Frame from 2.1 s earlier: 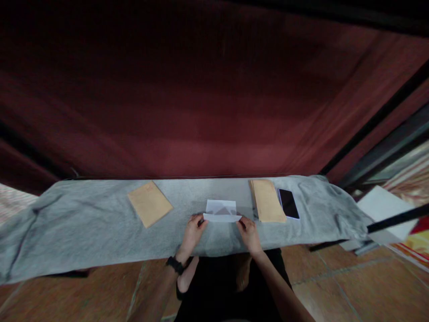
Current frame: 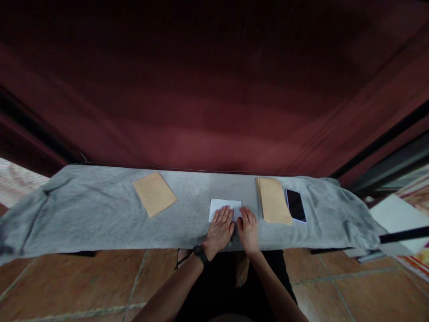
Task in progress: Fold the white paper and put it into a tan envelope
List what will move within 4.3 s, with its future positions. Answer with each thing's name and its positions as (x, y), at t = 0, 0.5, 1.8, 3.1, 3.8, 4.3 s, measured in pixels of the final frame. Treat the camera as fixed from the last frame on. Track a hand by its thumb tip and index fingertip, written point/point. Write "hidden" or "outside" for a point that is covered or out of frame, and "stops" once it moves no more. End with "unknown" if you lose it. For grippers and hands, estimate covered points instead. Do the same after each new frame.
white paper: (226, 209) (226, 206) (226, 211) (228, 211) (226, 212) (229, 225)
left hand: (232, 224)/(233, 212) (223, 215)/(226, 202) (236, 236)/(236, 221) (222, 217)/(217, 203) (211, 224)/(221, 218) (219, 211)/(218, 212)
right hand: (240, 219)/(238, 209) (228, 214)/(229, 204) (238, 235)/(236, 221) (239, 236)/(239, 222) (239, 237)/(238, 223) (245, 222)/(240, 216)

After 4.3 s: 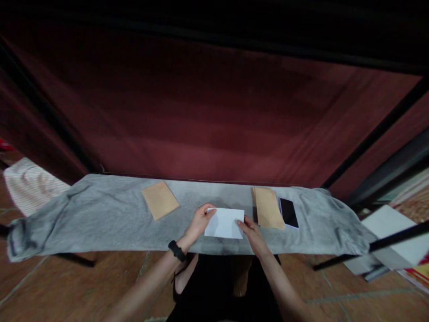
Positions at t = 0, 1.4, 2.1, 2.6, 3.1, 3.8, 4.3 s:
left hand: (217, 210)/(216, 212) (225, 231)/(225, 218) (225, 238)/(224, 222) (226, 228)/(226, 216) (215, 224)/(215, 212) (209, 224)/(208, 212) unknown
right hand: (239, 222)/(235, 217) (228, 229)/(227, 217) (233, 232)/(234, 219) (232, 232)/(234, 219) (222, 223)/(223, 214) (236, 226)/(238, 215) (226, 236)/(228, 223)

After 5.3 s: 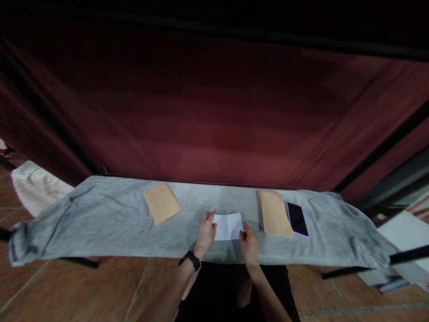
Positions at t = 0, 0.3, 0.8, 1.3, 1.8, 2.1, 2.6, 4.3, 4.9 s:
tan envelope: (162, 203) (162, 203) (162, 203) (160, 202) (199, 222) (202, 232) (215, 238) (208, 238) (195, 231)
left hand: (212, 224)/(216, 211) (228, 235)/(230, 222) (212, 232)/(212, 219) (161, 223)/(168, 217) (208, 254)/(216, 248) (211, 266)/(215, 228) (216, 264)/(225, 225) (204, 249)/(213, 223) (194, 243)/(195, 217)
right hand: (243, 232)/(243, 223) (237, 233)/(238, 220) (229, 235)/(225, 224) (228, 234)/(227, 222) (213, 237)/(207, 238) (224, 249)/(219, 243) (238, 247)/(234, 246) unknown

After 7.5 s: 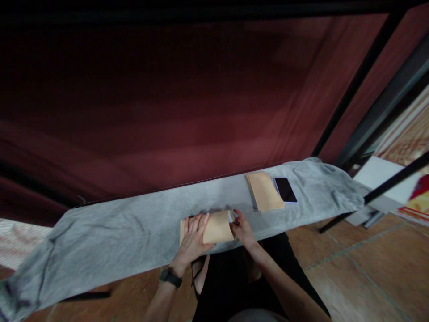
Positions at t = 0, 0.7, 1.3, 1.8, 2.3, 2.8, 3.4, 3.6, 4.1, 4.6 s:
tan envelope: (208, 229) (214, 208) (217, 205) (214, 207) (214, 211) (212, 204) (213, 208) (213, 208) (213, 208) (211, 204)
left hand: (212, 242)/(208, 214) (223, 226)/(220, 220) (220, 226)/(212, 215) (212, 219)/(212, 208) (222, 194)/(221, 187) (226, 216)/(226, 205) (216, 235)/(220, 226) (215, 230)/(219, 226) (216, 238)/(220, 227) (226, 214)/(225, 203)
right hand: (231, 223)/(230, 216) (232, 219)/(230, 217) (233, 219)/(233, 220) (232, 225)/(226, 221) (231, 226)/(224, 221) (232, 225)/(225, 220) (230, 229)/(226, 223) (231, 224)/(227, 222) (225, 238)/(218, 228) (227, 235)/(221, 227)

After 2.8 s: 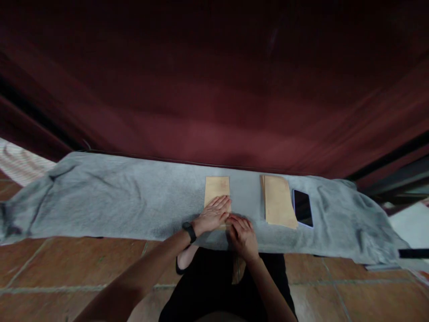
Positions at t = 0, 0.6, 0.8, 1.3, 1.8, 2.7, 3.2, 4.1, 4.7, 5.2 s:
left hand: (228, 215)/(232, 203) (213, 232)/(220, 224) (213, 228)/(219, 224) (212, 236)/(219, 225) (229, 212)/(231, 200) (227, 214)/(230, 203) (221, 245)/(222, 226) (213, 243)/(216, 226) (215, 244)/(218, 226) (211, 243)/(218, 226)
right hand: (233, 229)/(227, 220) (230, 232)/(227, 223) (232, 226)/(228, 222) (221, 240)/(217, 226) (225, 237)/(221, 226) (225, 236)/(222, 225) (227, 237)/(224, 223) (219, 229)/(219, 214) (219, 196)/(224, 185) (215, 226)/(215, 212)

